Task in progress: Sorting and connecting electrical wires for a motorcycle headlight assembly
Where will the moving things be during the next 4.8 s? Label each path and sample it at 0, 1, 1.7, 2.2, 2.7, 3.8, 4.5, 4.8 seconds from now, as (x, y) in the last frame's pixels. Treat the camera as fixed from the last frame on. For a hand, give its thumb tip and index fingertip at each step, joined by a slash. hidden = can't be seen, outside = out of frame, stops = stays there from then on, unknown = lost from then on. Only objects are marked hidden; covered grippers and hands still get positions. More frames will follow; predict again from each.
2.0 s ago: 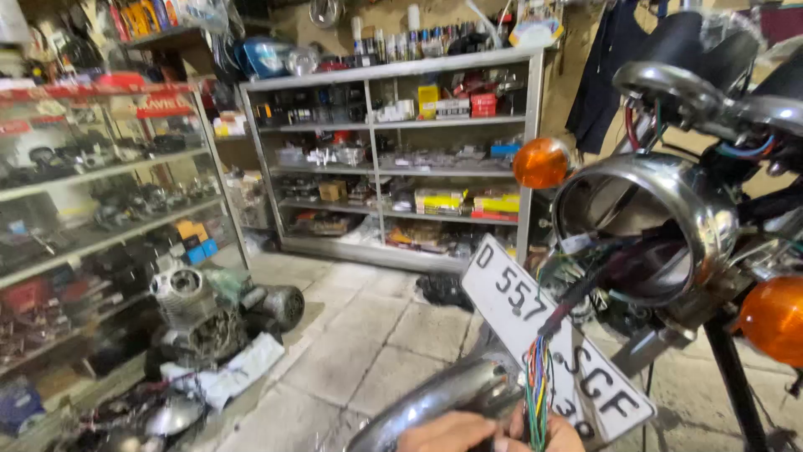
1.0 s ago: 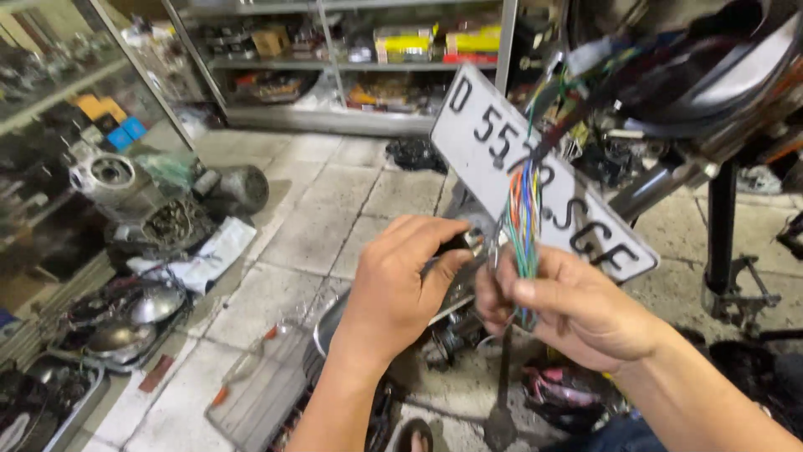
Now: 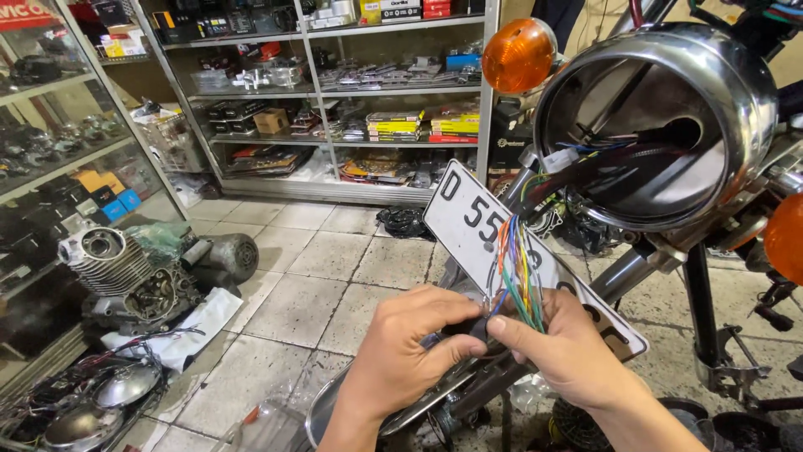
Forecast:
multicolored wire harness: (514, 251) (528, 292) (543, 325) (533, 300) (525, 281) (497, 264) (497, 269) (513, 273)
black cable sleeve: (459, 329) (441, 323) (435, 322) (440, 322) (440, 326) (447, 341) (418, 359) (423, 362)
left hand: (487, 346)/(480, 314) (456, 330)/(453, 311) (448, 328)/(448, 311) (451, 329)/(451, 312) (456, 333)/(453, 315) (463, 343)/(461, 335) (436, 368)/(434, 346) (439, 371)/(437, 347)
right hand: (492, 324)/(497, 333) (513, 323)/(510, 331) (490, 409)/(490, 432) unknown

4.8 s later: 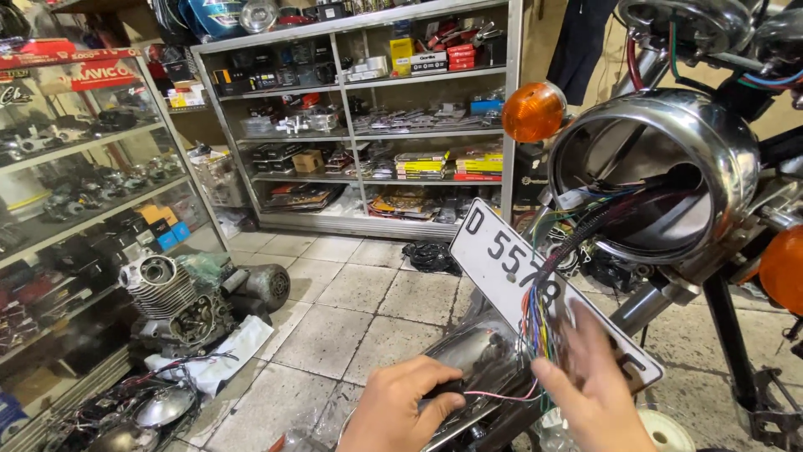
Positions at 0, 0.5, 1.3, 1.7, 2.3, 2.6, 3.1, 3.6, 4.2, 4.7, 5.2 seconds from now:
multicolored wire harness: (533, 305) (521, 296) (522, 290) (520, 289) (530, 291) (523, 294) (513, 294) stops
black cable sleeve: (448, 388) (443, 400) (446, 401) (446, 401) (445, 388) (430, 377) (445, 381) (446, 384) (448, 386) (453, 389) (457, 382)
left hand: (463, 397)/(462, 374) (461, 409)/(458, 385) (461, 406)/(455, 385) (461, 406)/(457, 385) (457, 395)/(449, 378) (441, 381)/(433, 363) (454, 386)/(445, 368) (457, 388)/(444, 366) (462, 391)/(447, 376) (469, 387)/(457, 382) (471, 378)/(462, 375)
right hand: (535, 359)/(577, 297) (524, 307)/(503, 316) (517, 301)/(500, 316) (515, 299)/(497, 314) (526, 305)/(501, 317) (467, 370)/(467, 349) (459, 371)/(472, 361) (464, 375)/(475, 364) (480, 379)/(484, 362) (480, 396)/(473, 364) (485, 391)/(489, 356)

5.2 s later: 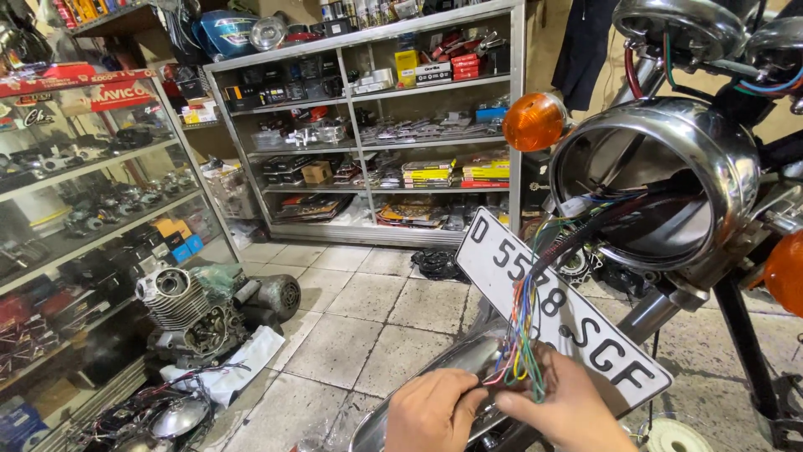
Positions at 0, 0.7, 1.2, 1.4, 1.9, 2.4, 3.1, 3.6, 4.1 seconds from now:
multicolored wire harness: (524, 305) (521, 294) (519, 291) (519, 291) (518, 289) (519, 282) (534, 263) (532, 278) (534, 277)
black cable sleeve: (469, 390) (469, 394) (469, 400) (475, 397) (477, 395) (481, 387) (473, 377) stops
left hand: (483, 386)/(474, 383) (486, 390)/(471, 382) (493, 404)/(478, 389) (491, 412)/(479, 391) (504, 401)/(486, 388) (507, 391)/(497, 364) (489, 376)/(469, 384) (473, 383)/(466, 358) (474, 383)/(469, 363)
right hand: (498, 399)/(502, 363) (501, 299)/(502, 330) (503, 294)/(486, 312) (504, 292)/(485, 312) (497, 293)/(486, 318) (509, 287)/(493, 328) (490, 355)/(474, 349) (485, 353)/(493, 352) (494, 357)/(494, 358)

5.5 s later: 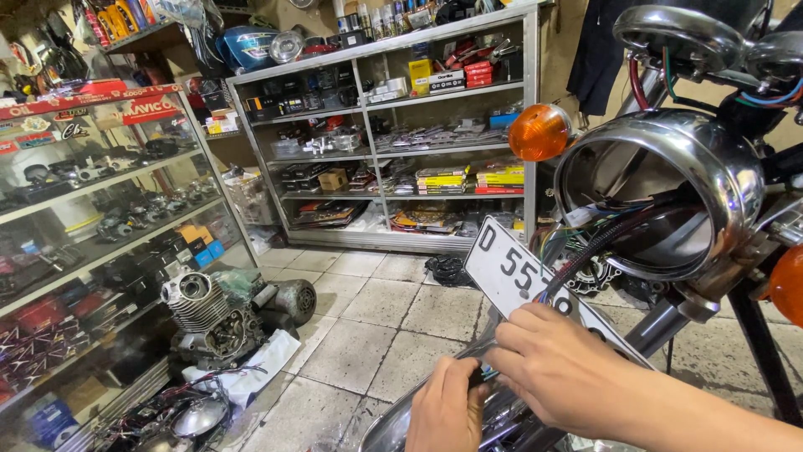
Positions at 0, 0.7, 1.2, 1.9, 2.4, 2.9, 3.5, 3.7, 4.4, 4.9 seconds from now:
multicolored wire harness: (551, 290) (553, 291) (554, 287) (557, 297) (555, 304) (553, 300) (561, 292) (561, 289) (572, 278) (579, 283)
black cable sleeve: (477, 378) (487, 384) (492, 385) (493, 383) (494, 382) (494, 379) hidden hidden hidden hidden
left hand: (482, 382)/(476, 364) (492, 387)/(490, 366) (498, 385)/(492, 371) (487, 386)/(486, 343) (498, 390)/(474, 400) (503, 387)/(479, 392) (508, 381)/(482, 383) (502, 378)/(482, 379) (496, 377)/(468, 379) (516, 384)/(483, 383)
right hand: (499, 379)/(503, 370) (502, 382)/(506, 376) (501, 380)/(496, 380) (504, 381)/(498, 379) (527, 396)/(510, 380) (502, 390)/(510, 388) (513, 374)/(519, 384) (520, 367)/(516, 379) (522, 333)/(516, 338) (539, 349)/(539, 351)

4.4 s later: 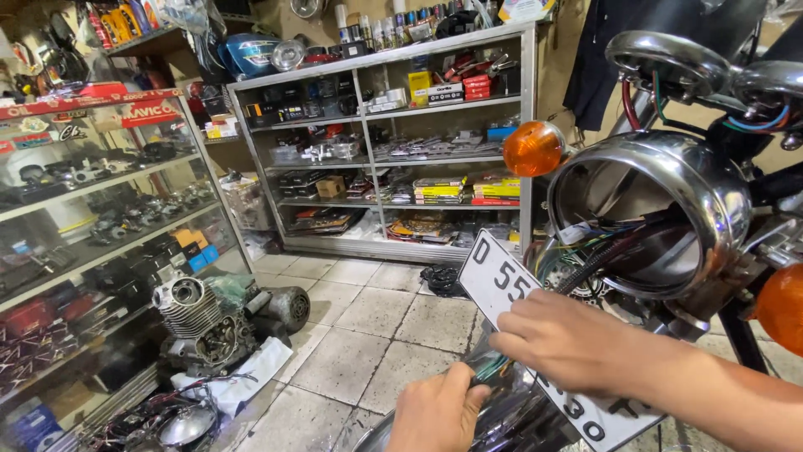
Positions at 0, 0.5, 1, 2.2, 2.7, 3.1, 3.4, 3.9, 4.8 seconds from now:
multicolored wire harness: (562, 289) (569, 293) (569, 298) (576, 299) (578, 283) (589, 279) (591, 280) (591, 291) (589, 276)
left hand: (486, 386)/(459, 388) (506, 394)/(474, 392) (495, 384)/(482, 385) (469, 398)/(470, 395) (502, 376)/(476, 380) (495, 375)/(467, 368) (494, 367)/(466, 366) (510, 364)/(487, 355) (509, 369)/(480, 369)
right hand: (513, 342)/(507, 347) (530, 358)/(530, 360) (519, 360)/(531, 369) (519, 375)/(510, 373) (534, 355)/(522, 351) (515, 355)/(531, 349) (514, 350)/(524, 343) (540, 356)/(529, 360) (527, 365)/(528, 355)

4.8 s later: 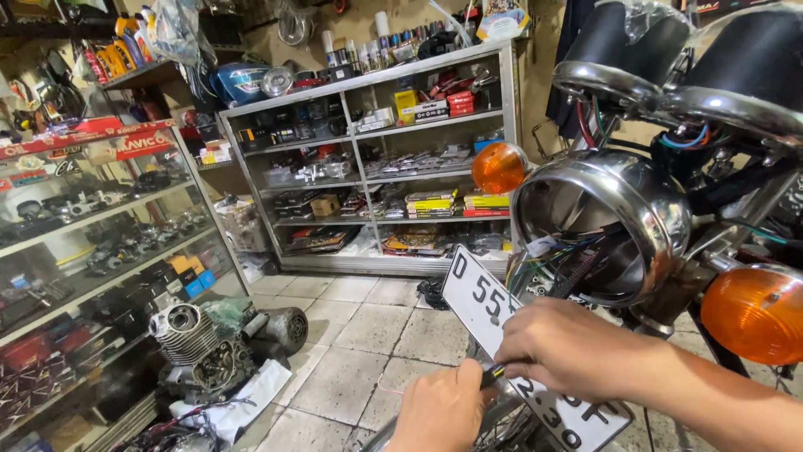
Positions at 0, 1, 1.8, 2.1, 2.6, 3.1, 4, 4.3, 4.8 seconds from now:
multicolored wire harness: (560, 290) (573, 290) (573, 295) (577, 294) (576, 291) (573, 290) (577, 289) (577, 290) (580, 284)
black cable sleeve: (487, 377) (487, 386) (497, 394) hidden hidden hidden (487, 389) (499, 382) (496, 378)
left hand: (493, 384)/(465, 385) (493, 398)/(471, 391) (502, 404)/(499, 428) (498, 409)/(483, 401) (497, 407)/(483, 404) (504, 410)/(484, 402) (494, 401)/(477, 397) (504, 395)/(480, 391) (503, 393)/(476, 393)
right hand: (505, 380)/(506, 370) (549, 374)/(502, 362) (516, 391)/(501, 370) (501, 383)/(523, 387) (499, 384)/(516, 386) (500, 381)/(515, 387) (518, 379)/(511, 360) (527, 370)/(516, 364) (543, 362)/(518, 349)

